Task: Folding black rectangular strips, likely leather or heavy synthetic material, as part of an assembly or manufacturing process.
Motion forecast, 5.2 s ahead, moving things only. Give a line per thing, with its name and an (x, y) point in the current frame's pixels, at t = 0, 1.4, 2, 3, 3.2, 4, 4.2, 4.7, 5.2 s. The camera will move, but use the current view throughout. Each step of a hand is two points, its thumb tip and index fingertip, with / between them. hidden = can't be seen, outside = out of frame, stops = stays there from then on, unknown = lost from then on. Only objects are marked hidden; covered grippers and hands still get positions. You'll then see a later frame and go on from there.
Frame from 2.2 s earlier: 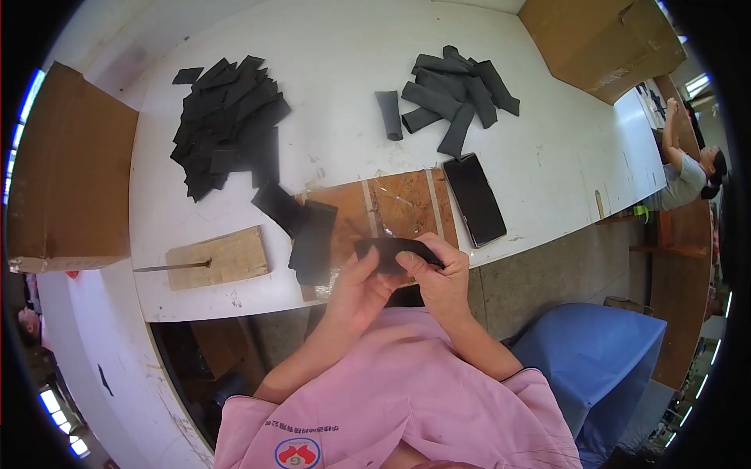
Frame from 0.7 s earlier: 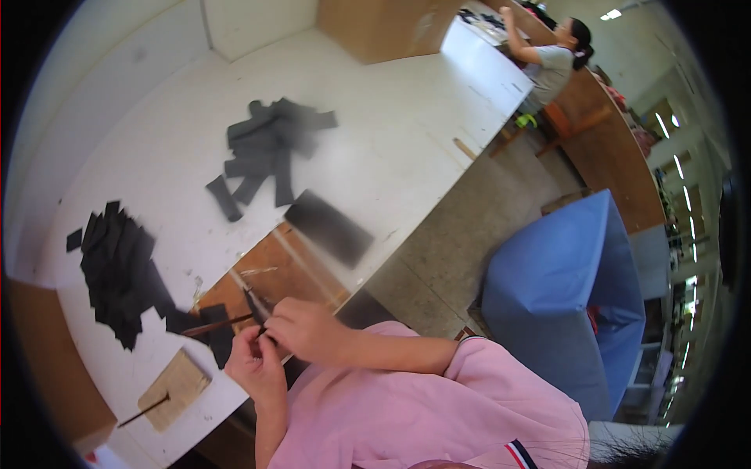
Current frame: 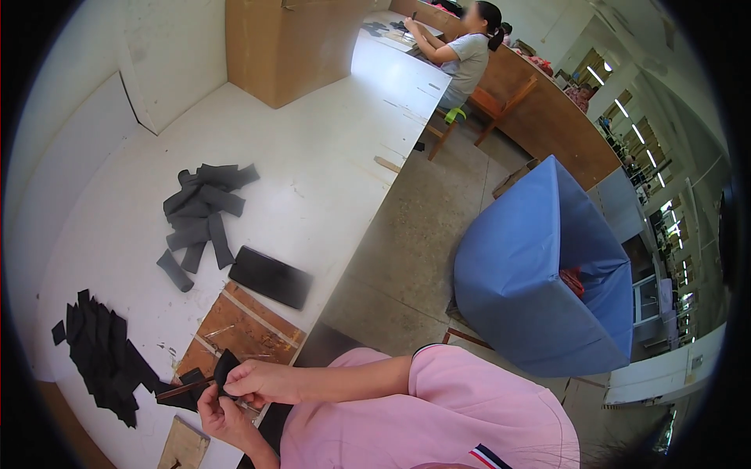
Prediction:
black fabric strip: (225, 371) (255, 452) (179, 377) (196, 380) (220, 376) (191, 381) (194, 385) (184, 404) (199, 378)
left hand: (222, 395)/(215, 390) (238, 458)/(233, 416) (166, 391)/(157, 361) (187, 394)/(164, 371) (205, 390)/(194, 371) (177, 390)/(169, 367) (184, 399)/(164, 373) (169, 403)/(159, 367) (186, 388)/(171, 378)
right hand: (226, 388)/(237, 396) (244, 435)/(250, 429) (174, 362)/(184, 372) (177, 368)/(189, 371) (211, 362)/(219, 366) (175, 364)/(191, 372) (169, 372)/(184, 376) (169, 381)/(185, 381) (182, 359)/(189, 362)

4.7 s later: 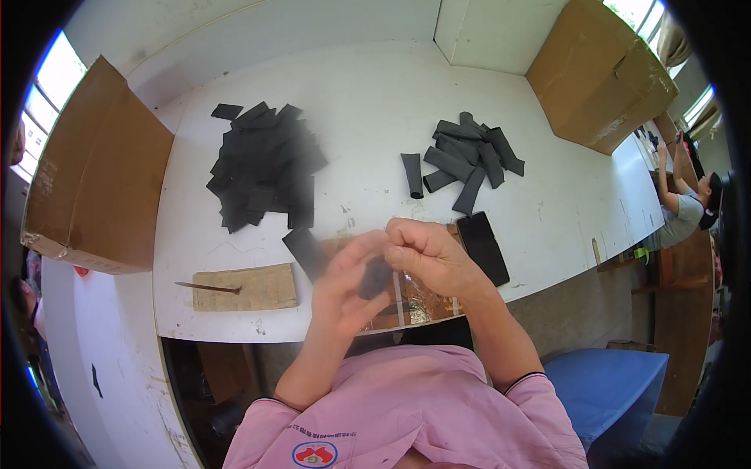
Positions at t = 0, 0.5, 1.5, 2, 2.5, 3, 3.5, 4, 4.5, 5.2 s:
black fabric strip: (375, 278) (404, 271) (378, 273) (381, 268) (378, 267) (383, 271) (407, 276) (407, 271) (398, 274) (378, 274)
left hand: (365, 266)/(384, 231) (390, 269)/(385, 249) (368, 271)/(364, 271) (365, 267)/(368, 265) (374, 271)/(386, 259) (409, 276)/(403, 272) (420, 274)/(416, 270) (408, 270)/(408, 263) (367, 253)/(371, 246) (350, 267)/(351, 266)
right hand: (388, 251)/(396, 264) (402, 244)/(398, 250) (388, 283)/(401, 275) (386, 281)/(401, 277) (391, 280)/(403, 279) (389, 282)/(388, 270) (395, 285)/(387, 274) (395, 284)/(389, 276) (396, 285)/(402, 276) (390, 288)/(408, 287)

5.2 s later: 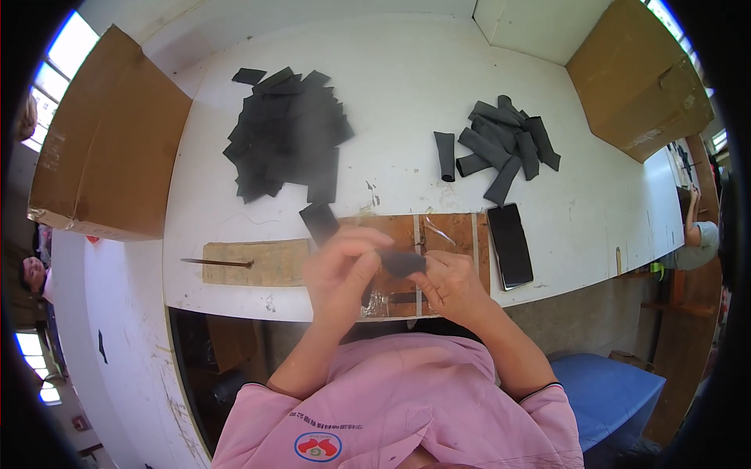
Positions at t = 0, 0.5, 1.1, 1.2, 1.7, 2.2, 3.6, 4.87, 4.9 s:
black fabric strip: (319, 223) (326, 231) (359, 262) (399, 281) (433, 296) (425, 296) (418, 278) (418, 246) (421, 249)
left hand: (373, 254)/(374, 252) (313, 226)/(303, 223) (350, 266)/(349, 261) (377, 284)/(378, 279) (407, 304)/(406, 300) (412, 298)/(411, 299) (408, 295)/(406, 289) (396, 289)/(391, 277) (393, 288)/(389, 277)
right hand: (413, 278)/(432, 278) (440, 274)/(429, 287) (382, 317)/(394, 284) (390, 306)/(401, 278) (430, 291)/(436, 287) (442, 301)/(440, 291) (405, 327)/(422, 292) (410, 291)/(419, 282) (409, 292)/(418, 284)

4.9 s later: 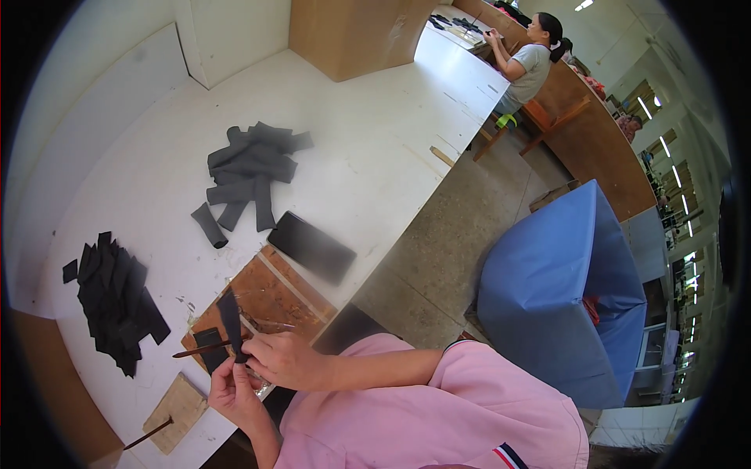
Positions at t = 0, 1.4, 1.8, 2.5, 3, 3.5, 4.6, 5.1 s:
black fabric strip: (231, 324) (234, 362) (236, 347) (229, 368) (195, 381) (213, 336) (207, 347) (208, 337)
left hand: (243, 366)/(234, 361) (227, 384)/(214, 369) (225, 375)/(217, 371) (234, 380)/(229, 375) (165, 380)/(170, 347) (193, 347)/(192, 321) (203, 366)/(198, 362) (221, 338)/(209, 334)
right hand: (252, 362)/(250, 352) (242, 361)/(236, 356) (234, 374)/(243, 378) (242, 372)/(242, 365) (182, 339)/(195, 342) (198, 323)/(212, 331) (229, 352)/(232, 338) (228, 338)/(223, 329)

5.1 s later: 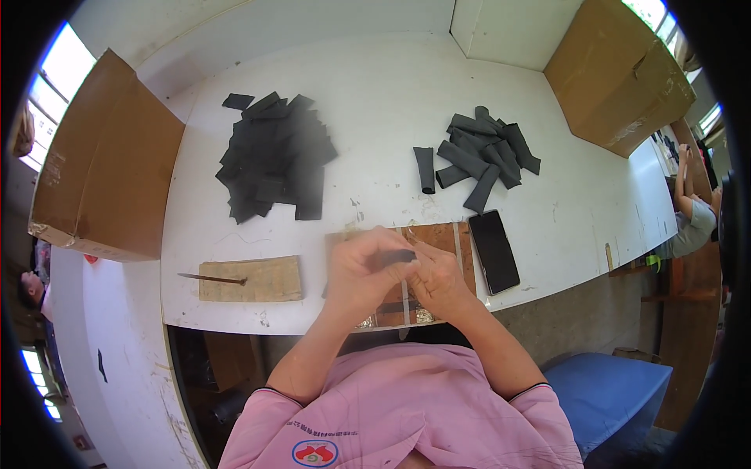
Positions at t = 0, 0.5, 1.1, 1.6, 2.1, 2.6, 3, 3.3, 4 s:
black fabric strip: (393, 258) (400, 267) (403, 269) (406, 270) (381, 267) (381, 273) (389, 273) (395, 264) (411, 134)
left hand: (418, 270)/(411, 260) (414, 278)/(418, 260) (404, 270)/(407, 254) (404, 275)/(407, 258) (363, 265)/(369, 255) (370, 270)/(364, 267) (386, 266)/(383, 259) (381, 258)/(382, 244) (325, 244)/(318, 239)
right hand: (401, 271)/(403, 261) (404, 273)/(403, 262) (405, 276)/(404, 267) (403, 275)/(404, 262) (392, 282)/(404, 272) (395, 280)/(406, 269) (392, 283)/(406, 274) (396, 281)/(415, 273) (412, 298)/(411, 299)

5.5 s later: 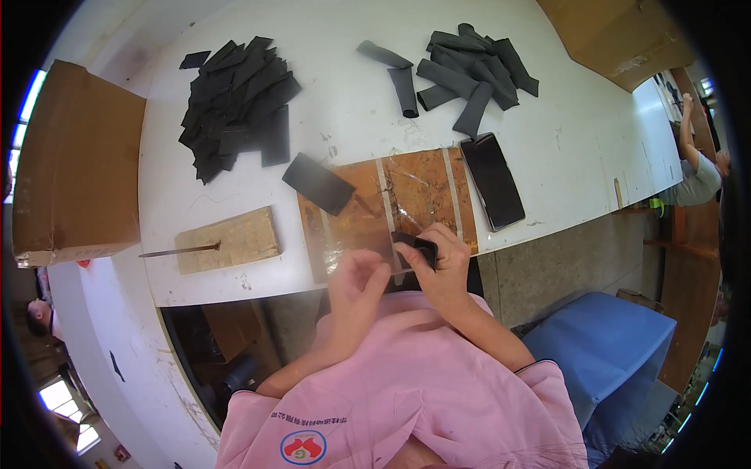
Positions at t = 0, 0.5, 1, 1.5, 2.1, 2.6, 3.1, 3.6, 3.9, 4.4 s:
black fabric strip: (415, 246) (410, 250) (413, 247) (393, 252) (386, 219) (391, 201) (392, 215) (398, 271) (399, 257) (392, 291)
left hand: (384, 265)/(379, 260) (405, 263)/(400, 261) (404, 265)/(400, 258) (375, 252)/(375, 248) (379, 242)/(375, 241) (383, 242)/(375, 222) (366, 230)/(365, 216) (400, 289)/(398, 237) (394, 263)/(391, 248) (372, 275)/(382, 259)
right hand: (404, 251)/(413, 247) (424, 249)/(425, 241) (427, 248)/(429, 240) (407, 261)/(413, 249) (387, 250)/(399, 251) (404, 238)/(404, 236) (394, 241)/(390, 252) (407, 245)/(397, 251) (411, 251)/(409, 246) (404, 260)/(406, 271)

